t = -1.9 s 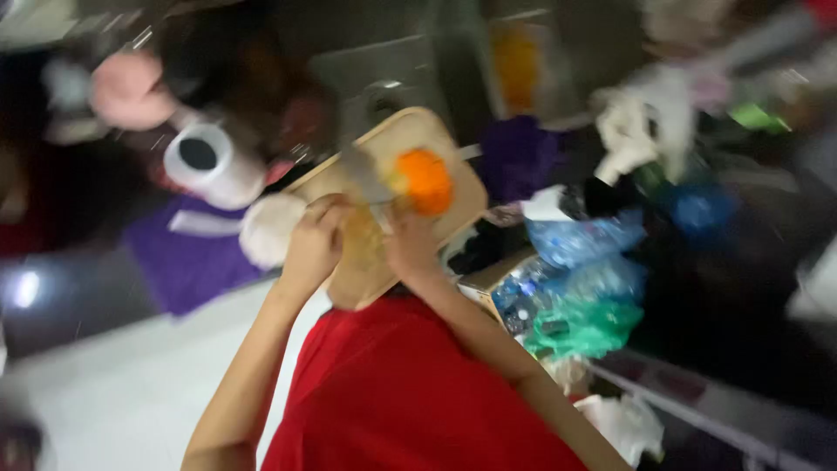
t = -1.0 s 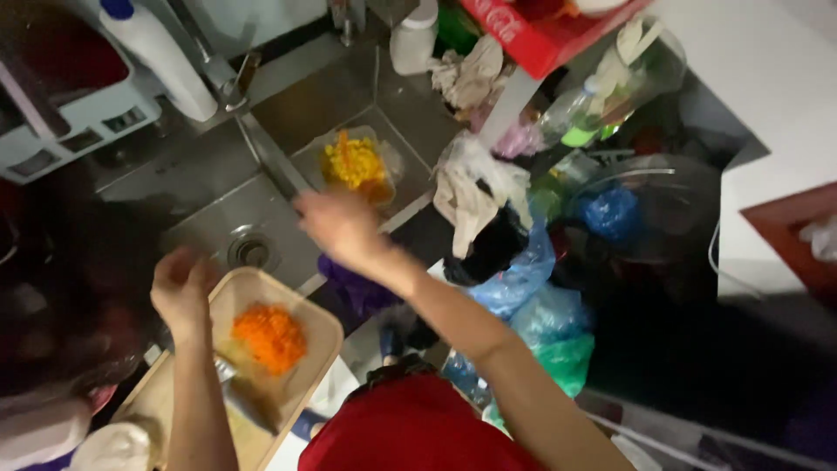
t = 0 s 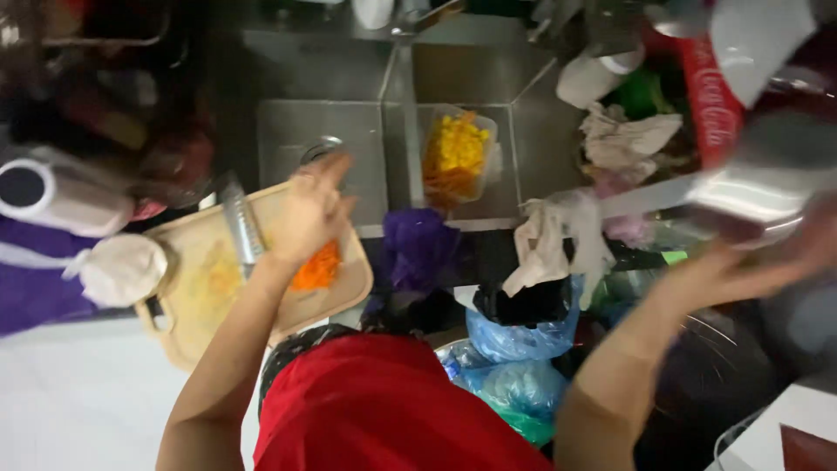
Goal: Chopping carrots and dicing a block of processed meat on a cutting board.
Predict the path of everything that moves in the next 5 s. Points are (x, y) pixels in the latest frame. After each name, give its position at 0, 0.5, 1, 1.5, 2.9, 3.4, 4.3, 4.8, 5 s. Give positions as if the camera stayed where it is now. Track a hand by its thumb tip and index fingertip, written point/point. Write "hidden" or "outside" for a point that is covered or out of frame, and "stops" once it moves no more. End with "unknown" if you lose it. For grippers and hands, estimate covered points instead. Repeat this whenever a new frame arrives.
steel kitchen knife: (245, 238) (245, 238) (237, 227) (322, 224) (317, 293) (194, 348) (225, 240) (247, 225) (223, 251)
small steel bowl: (745, 207) (199, 270) (157, 289) (184, 281) (96, 305) stops
pile of chopped carrots: (315, 267) (315, 267) (315, 267) (284, 230) (291, 243) (152, 292) (137, 292) stops
left hand: (348, 206)/(339, 160) (168, 277)/(165, 237) (125, 289)/(123, 261) (137, 277)/(158, 270) (300, 236)/(276, 222) (130, 291)/(104, 288) (92, 303)/(86, 292) (84, 301)/(68, 291) (74, 302)/(63, 283)
right hand: (752, 228)/(777, 215) (285, 280)/(294, 253) (263, 283)/(268, 244) (351, 261)/(350, 240) (322, 316)/(314, 309) (206, 367)/(196, 355) (273, 262)/(258, 241) (281, 258)/(271, 237) (277, 269)/(264, 246)

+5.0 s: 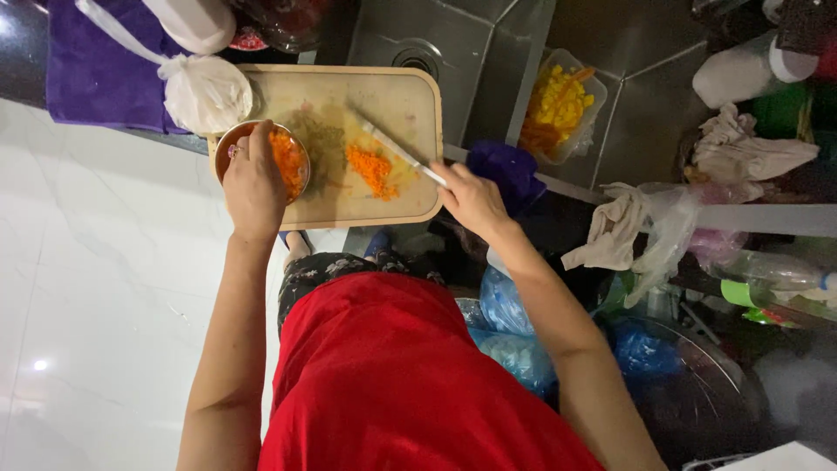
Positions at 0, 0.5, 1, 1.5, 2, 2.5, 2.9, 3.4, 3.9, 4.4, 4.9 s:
steel kitchen knife: (399, 150) (396, 164) (438, 207) (377, 211) (338, 172) (299, 142) (391, 182) (431, 161) (432, 172) (437, 141) (433, 152)
small steel bowl: (263, 164) (263, 164) (263, 164) (263, 164) (263, 164) (263, 164) (263, 164) (276, 151) (294, 162) (324, 191) (289, 191)
pile of chopped carrots: (285, 161) (285, 161) (285, 161) (285, 161) (285, 161) (285, 161) (285, 161) (290, 147) (298, 159) (347, 203) (289, 179)
left hand: (274, 155)/(271, 132) (295, 163)/(296, 138) (381, 144)/(371, 117) (372, 145)/(364, 118) (271, 130)/(246, 94) (201, 139)/(176, 113) (221, 135)/(194, 109) (275, 147)/(268, 126) (318, 185)/(320, 162) (315, 188)/(319, 180) (213, 204)/(233, 196)
right hand: (445, 186)/(441, 159) (449, 191)/(437, 167) (453, 248)/(447, 235) (397, 241)/(388, 236) (358, 219)/(349, 210) (342, 199)/(329, 166) (432, 223)/(422, 197) (443, 211)/(447, 188) (421, 223)/(429, 201) (381, 183)/(384, 157) (276, 187)/(277, 157)

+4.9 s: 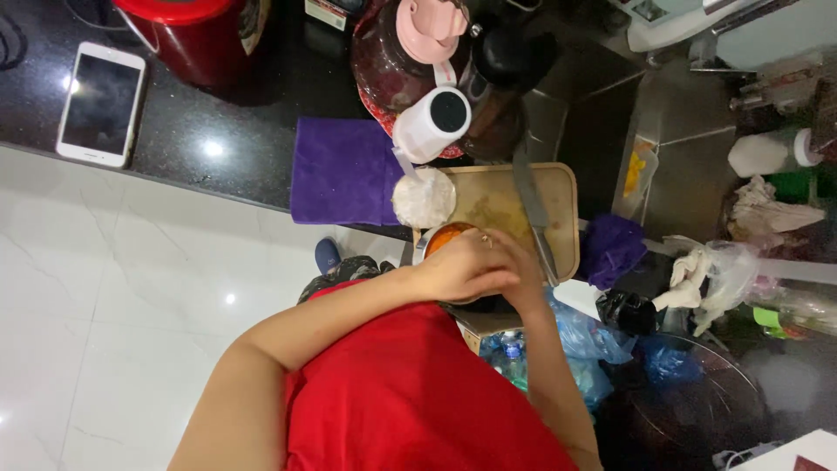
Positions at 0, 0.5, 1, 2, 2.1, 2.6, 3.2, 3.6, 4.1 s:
small steel bowl: (452, 251) (294, 125) (301, 42) (307, 38) (304, 51) stops
pile of chopped carrots: (446, 239) (289, 124) (316, 52) (312, 42) (315, 58) stops
round block of pale processed meat: (424, 198) (424, 198) (424, 198) (424, 198) (424, 198) (442, 193) (455, 199) (480, 212) (484, 214)
thin clear plastic bag: (417, 186) (417, 186) (417, 186) (417, 186) (417, 186) (437, 191) (462, 190) (477, 203) (490, 208)
left hand: (511, 283)/(509, 274) (329, 87)/(335, 97) outside outside (357, 29)/(355, 34) (439, 195)/(446, 174) (468, 200)/(464, 195) (457, 208)/(464, 191) (470, 194)/(468, 193)
right hand: (485, 256)/(485, 232) (317, 115)/(322, 106) (327, 30)/(326, 15) (363, 55)/(357, 29) (426, 101)/(422, 79) (461, 187)/(462, 173) (480, 208)/(483, 178) (506, 215)/(510, 205) (536, 220)/(530, 214)

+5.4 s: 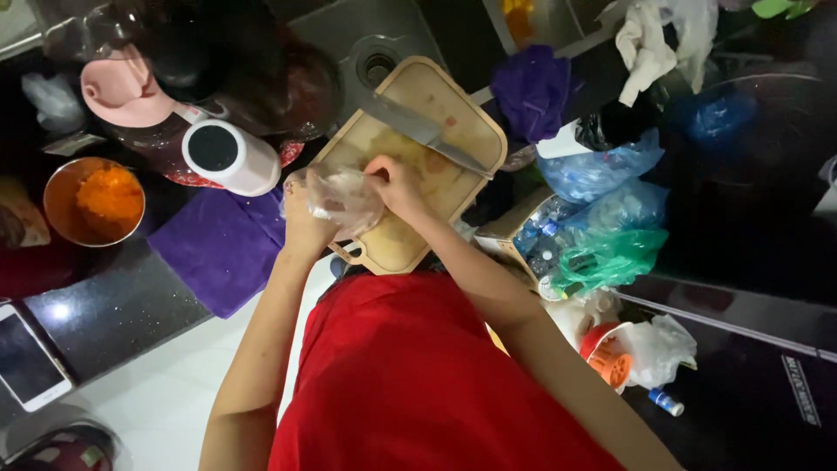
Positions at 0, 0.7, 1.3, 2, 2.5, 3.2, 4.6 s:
steel kitchen knife: (426, 135) (426, 135) (426, 135) (426, 135) (426, 135) (426, 135) (423, 157)
round block of pale processed meat: (345, 204) (354, 173) (382, 164) (384, 165) (396, 171) (410, 156) (388, 151)
thin clear plastic bag: (340, 199) (363, 162) (420, 128) (678, 115) (618, 114) (616, 98) (616, 98)
left hand: (353, 210)/(322, 170) (358, 201)/(361, 177) (381, 179)/(372, 166) (382, 175)/(369, 162) (397, 177)/(388, 171) (404, 167)/(377, 153) (413, 177)/(385, 124)
right hand: (364, 177)/(366, 171) (400, 129)/(394, 128) (456, 72)/(461, 73) (740, 109)/(743, 114) (669, 69)/(669, 74) (536, 127)/(536, 105) (455, 190)/(454, 168)

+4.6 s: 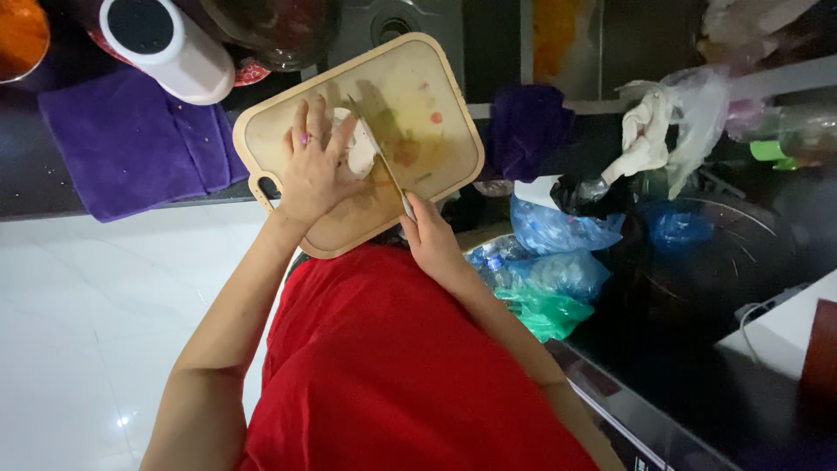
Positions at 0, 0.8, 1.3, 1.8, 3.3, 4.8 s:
left hand: (361, 185)/(349, 113) (362, 178)/(347, 114) (364, 177)/(350, 115) (362, 177)/(345, 116) (362, 177)/(349, 117) (354, 157)/(347, 122)
right hand: (403, 218)/(410, 193) (395, 200)/(395, 164) (395, 219)/(393, 180) (402, 205)/(401, 168) (395, 218)/(391, 178) (406, 194)/(405, 155)

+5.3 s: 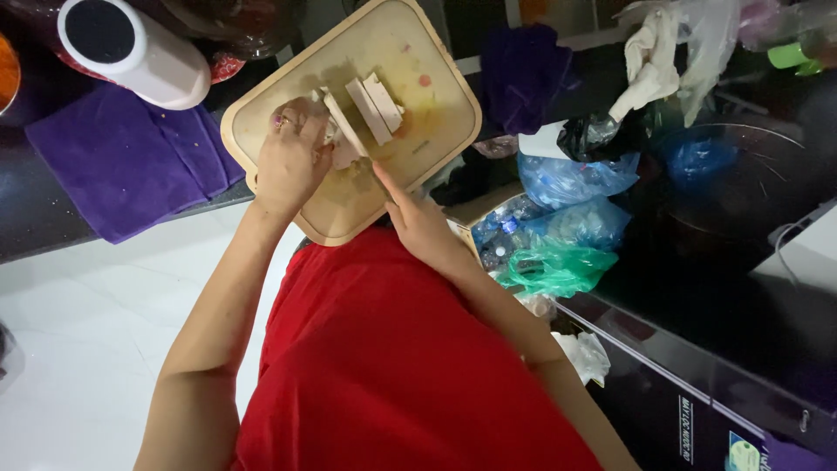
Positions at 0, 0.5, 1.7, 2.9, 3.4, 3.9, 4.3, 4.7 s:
steel kitchen knife: (358, 147) (351, 144) (351, 146) (394, 129) (392, 137) (414, 140) (354, 151) (343, 153)
round block of pale processed meat: (327, 137) (325, 141) (323, 142) (311, 123) (311, 123) (311, 123) (321, 141) (313, 141)
left hand: (326, 151)/(323, 115) (326, 150)/(321, 119) (330, 154)/(327, 124) (369, 120)/(368, 105) (383, 108)/(371, 83) (362, 98)/(362, 76) (326, 170)/(314, 130) (333, 176)/(313, 131)
right hand: (387, 201)/(379, 161) (375, 187)/(366, 151) (377, 200)/(368, 157) (408, 184)/(412, 135) (403, 187)/(404, 142) (427, 176)/(426, 136) (383, 220)/(379, 174) (376, 221)/(364, 180)

